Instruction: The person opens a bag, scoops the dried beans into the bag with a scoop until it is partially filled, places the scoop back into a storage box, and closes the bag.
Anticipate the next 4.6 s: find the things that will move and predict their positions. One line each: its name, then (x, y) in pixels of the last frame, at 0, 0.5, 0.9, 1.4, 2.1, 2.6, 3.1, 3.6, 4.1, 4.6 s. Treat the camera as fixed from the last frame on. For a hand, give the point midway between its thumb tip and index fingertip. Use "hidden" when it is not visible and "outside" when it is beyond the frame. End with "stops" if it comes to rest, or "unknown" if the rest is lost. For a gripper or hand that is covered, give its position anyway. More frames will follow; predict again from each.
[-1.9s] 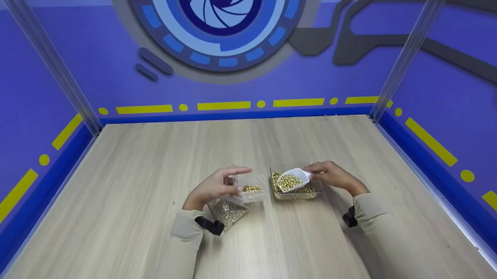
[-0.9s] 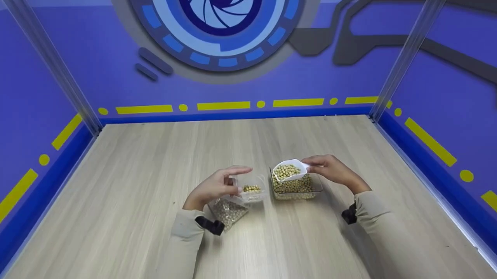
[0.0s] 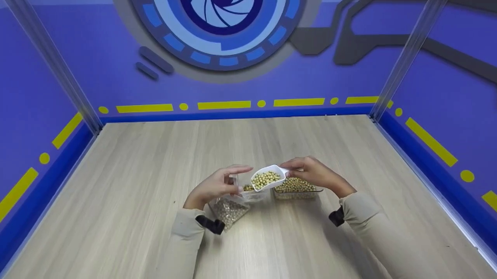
white plastic scoop: (269, 177) (265, 178) (262, 180) (262, 181) (261, 181) (262, 179) (263, 177) (267, 174) (272, 171) (295, 162)
right hand: (285, 175) (282, 177) (280, 177) (279, 179) (278, 179) (279, 177) (280, 174) (281, 172) (286, 168) (309, 160)

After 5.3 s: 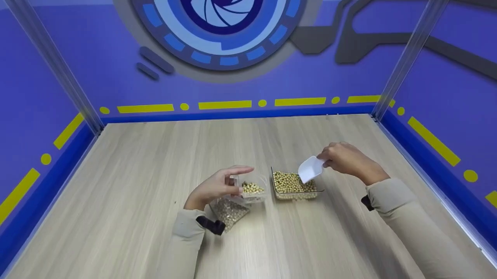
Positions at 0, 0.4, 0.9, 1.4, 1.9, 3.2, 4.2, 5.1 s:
white plastic scoop: (311, 168) (308, 172) (306, 174) (297, 175) (291, 176) (289, 184) (284, 180) (287, 178)
right hand: (324, 166) (322, 170) (319, 173) (310, 174) (303, 177) (302, 179) (299, 180) (300, 176)

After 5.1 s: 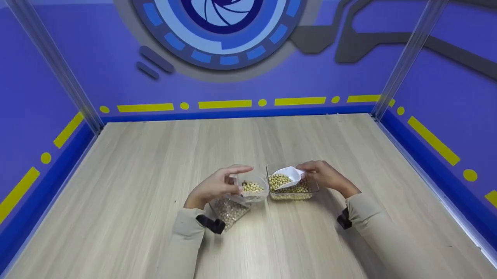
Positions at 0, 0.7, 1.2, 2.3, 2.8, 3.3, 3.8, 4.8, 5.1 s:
white plastic scoop: (287, 177) (291, 175) (288, 171) (273, 174) (272, 174) (271, 173) (272, 169) (281, 165) (290, 168)
right hand: (300, 176) (302, 174) (302, 170) (288, 172) (287, 171) (286, 170) (286, 166) (296, 163) (304, 168)

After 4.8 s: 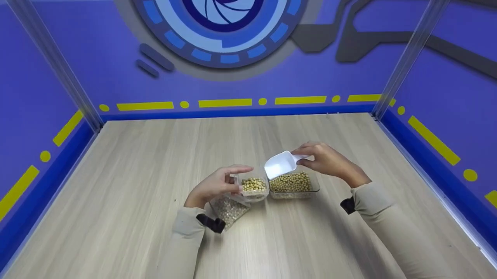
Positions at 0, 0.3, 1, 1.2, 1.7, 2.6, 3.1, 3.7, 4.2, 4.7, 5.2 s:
clear zip bag of beans: (238, 199) (238, 199) (238, 198) (239, 198) (240, 197) (241, 196) (241, 195) (243, 192) (252, 179) stops
white plastic scoop: (282, 164) (291, 167) (291, 181) stops
left hand: (250, 182) (250, 182) (249, 178) (248, 176) (250, 177) (246, 168) (243, 173) (242, 167) (240, 164) (235, 165) (236, 164)
right hand: (297, 163) (304, 167) (305, 179) (304, 181) (300, 175) (272, 196) (273, 195) (273, 180) (279, 163) stops

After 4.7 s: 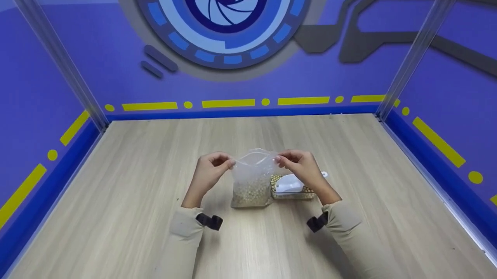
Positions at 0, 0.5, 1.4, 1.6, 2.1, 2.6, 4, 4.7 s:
right hand: (279, 161) (281, 164) (278, 166) (277, 166) (275, 167) (275, 167) (270, 169) (270, 169)

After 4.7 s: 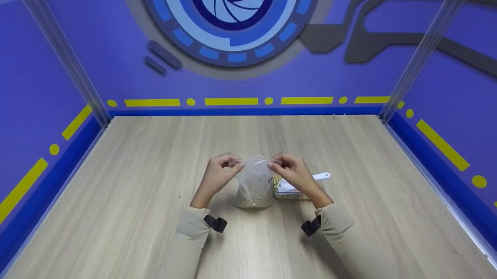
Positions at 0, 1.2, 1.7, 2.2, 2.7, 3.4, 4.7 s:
right hand: (273, 168) (270, 169) (267, 168) (266, 168) (266, 168) (258, 168) (257, 170)

